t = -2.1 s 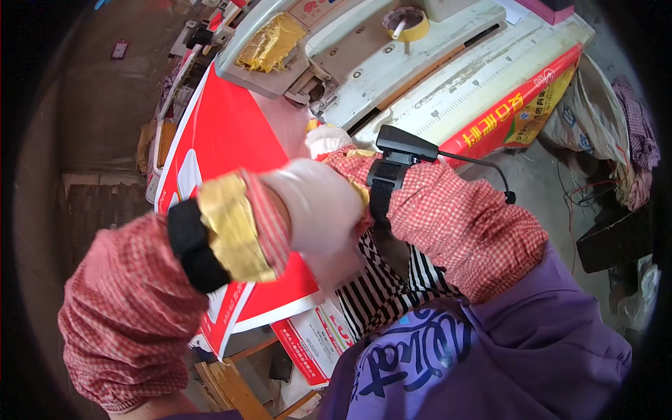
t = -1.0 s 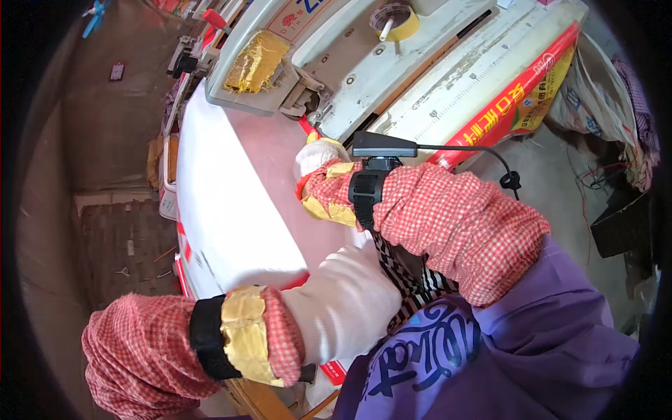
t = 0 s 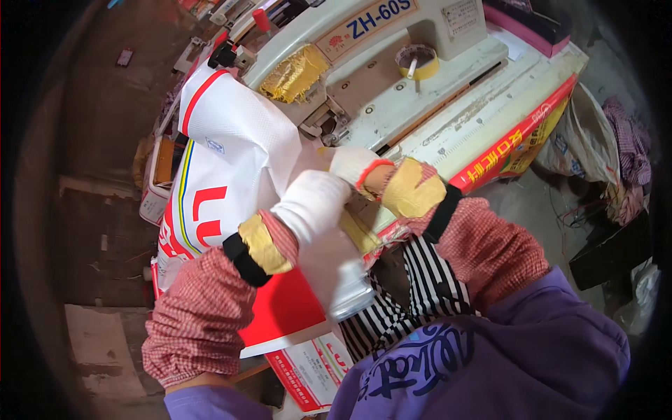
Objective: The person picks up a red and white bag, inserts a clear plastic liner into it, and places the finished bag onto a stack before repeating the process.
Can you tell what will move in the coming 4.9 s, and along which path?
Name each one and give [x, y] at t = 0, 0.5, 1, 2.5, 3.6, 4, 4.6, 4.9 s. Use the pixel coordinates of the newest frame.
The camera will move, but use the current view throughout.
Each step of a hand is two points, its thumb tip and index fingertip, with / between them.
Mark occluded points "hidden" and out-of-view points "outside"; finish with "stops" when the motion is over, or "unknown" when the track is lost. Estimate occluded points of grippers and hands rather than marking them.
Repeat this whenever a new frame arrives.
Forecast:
red and white woven bag with clear liner: [231, 168] [204, 175] [182, 292] [301, 408] [311, 380] stops
red and white woven bag with clear liner: [278, 310] [278, 310] [278, 310] [278, 310] [278, 310] [278, 310] [215, 315] [213, 323]
left hand: [333, 205]/[330, 206] [254, 228]/[253, 226] [186, 357]/[168, 350] [407, 412]/[408, 405] [384, 396]/[383, 401] [296, 329]/[283, 323] [327, 267]/[309, 260] [290, 265]/[294, 264]
right hand: [335, 188]/[328, 174] [303, 208]/[288, 174] [244, 361]/[249, 344] [330, 293]/[335, 292] [329, 325]/[329, 322] [339, 347]/[345, 350] [329, 194]/[326, 200] [298, 240]/[308, 234]

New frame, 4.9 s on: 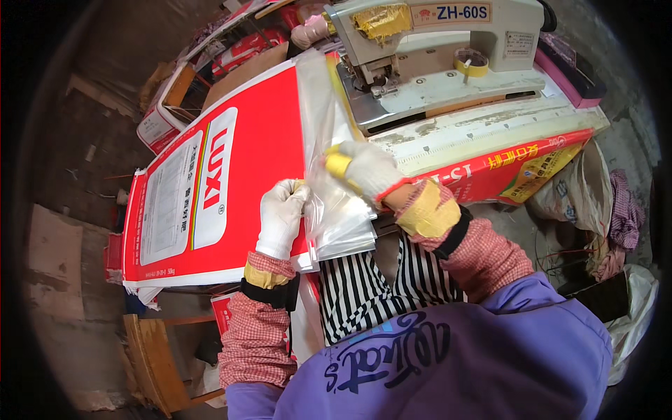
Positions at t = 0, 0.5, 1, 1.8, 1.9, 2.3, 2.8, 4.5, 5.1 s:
red and white woven bag with clear liner: [226, 184] [225, 177] [226, 173] [228, 176] [227, 179] [236, 181] [223, 195] [224, 194] [245, 212]
left hand: [306, 186]/[309, 187] [289, 182]/[290, 179] [293, 205]/[294, 205] [274, 161]/[274, 162] [303, 159]/[302, 158] [212, 149]/[218, 148] [251, 238]/[251, 237] [243, 62]/[243, 62] [227, 2]/[221, 4]
right hand: [328, 161]/[336, 162] [345, 132]/[355, 125] [313, 156]/[326, 159] [316, 158]/[319, 156] [299, 166]/[301, 151] [326, 143]/[324, 135] [260, 217]/[257, 212] [248, 177]/[245, 176] [355, 204]/[350, 192]

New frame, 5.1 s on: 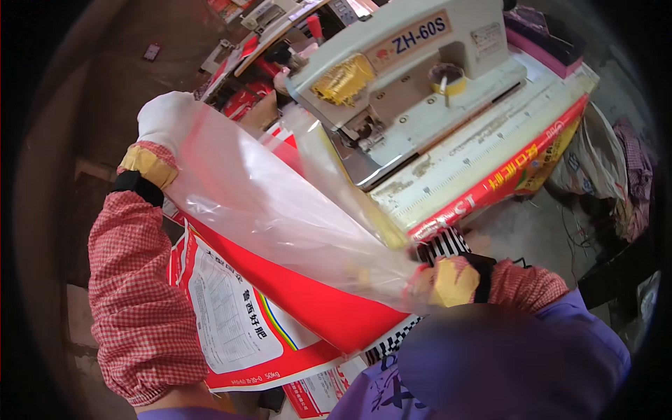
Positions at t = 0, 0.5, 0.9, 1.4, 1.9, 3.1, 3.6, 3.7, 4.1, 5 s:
red and white woven bag with clear liner: [278, 278] [291, 295] [298, 298] [298, 299] [294, 308] [328, 263] [314, 226] [323, 225] [295, 194] [300, 213]
left hand: [186, 109]/[183, 110] [209, 111]/[206, 112] [216, 108]/[212, 110] [225, 109]/[220, 109] [241, 105]/[235, 107] [343, 153]/[344, 147] [280, 90]/[279, 84] [301, 140]/[299, 131] [432, 245]/[437, 241] [323, 261]/[299, 266]
right hand: [371, 267]/[365, 253] [373, 241]/[368, 202] [397, 211]/[398, 188] [361, 257]/[363, 242] [320, 257]/[316, 259] [439, 286]/[436, 271] [366, 184]/[361, 179] [363, 170]/[357, 164] [315, 139]/[312, 133] [353, 176]/[352, 170]

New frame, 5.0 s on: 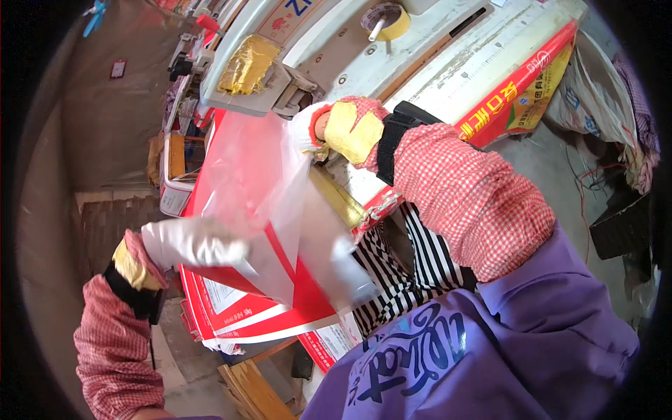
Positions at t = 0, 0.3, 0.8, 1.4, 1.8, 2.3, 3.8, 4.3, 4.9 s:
red and white woven bag with clear liner: [242, 210] [228, 218] [241, 218] [228, 218] [221, 196] [236, 208] [198, 195] [228, 281] [245, 316]
left hand: [247, 259]/[241, 262] [283, 341]/[274, 333] [331, 333]/[328, 326] [258, 311]/[262, 273] [274, 234]/[254, 216] [371, 315]/[366, 308] [242, 240]/[242, 239] [214, 361]/[220, 341] [257, 388]/[264, 381]
right hand: [299, 154]/[297, 148] [321, 178]/[321, 175] [332, 177]/[334, 171] [320, 135]/[328, 132] [373, 135]/[379, 140] [306, 187]/[300, 194] [290, 176]/[273, 151] [266, 381]/[269, 362] [287, 145]/[281, 171]

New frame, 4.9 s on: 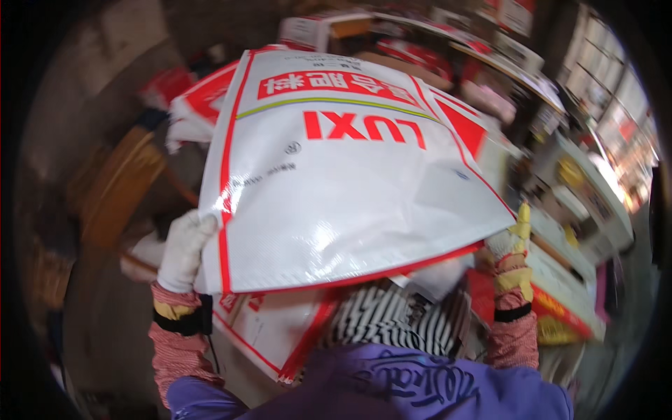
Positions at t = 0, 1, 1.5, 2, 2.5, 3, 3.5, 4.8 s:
red and white woven bag with clear liner: [341, 173] [246, 281] [257, 280] [274, 269] stops
red and white woven bag with clear liner: [210, 100] [210, 100] [210, 100] [210, 100] [210, 100] [341, 138] [339, 143] [310, 174]
left hand: [213, 218]/[221, 221] [265, 378]/[267, 378] [269, 377]/[269, 378] [262, 353]/[252, 345] [450, 301]/[446, 257] [438, 278]/[447, 270] [452, 285]/[450, 269] [513, 160]/[527, 152]
right hand: [526, 201]/[492, 191] [352, 254]/[350, 257] [355, 271]/[354, 274] [356, 324]/[344, 314] [490, 265]/[485, 255] [497, 260]/[482, 263] [471, 217]/[462, 231] [463, 158]/[462, 150]

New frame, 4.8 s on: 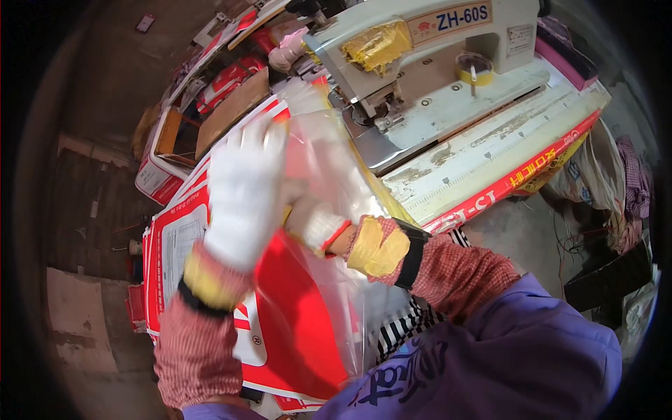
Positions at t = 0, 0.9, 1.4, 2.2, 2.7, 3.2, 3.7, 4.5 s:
red and white woven bag with clear liner: [257, 273] [229, 262] [259, 268] [286, 271] [311, 270] [309, 253] [279, 231] [247, 197]
left hand: [288, 164]/[285, 139] [196, 12]/[183, 24] [208, 35]/[193, 47] [297, 106]/[297, 102] [335, 125]/[337, 123] [299, 99]/[293, 94] [328, 118]/[331, 114] [339, 328]/[331, 319]
right hand: [268, 211]/[266, 195] [366, 282]/[374, 281] [414, 219]/[412, 187] [415, 279]/[408, 270] [464, 277]/[460, 267] [419, 240]/[416, 235] [376, 156]/[371, 155] [403, 164]/[401, 156]

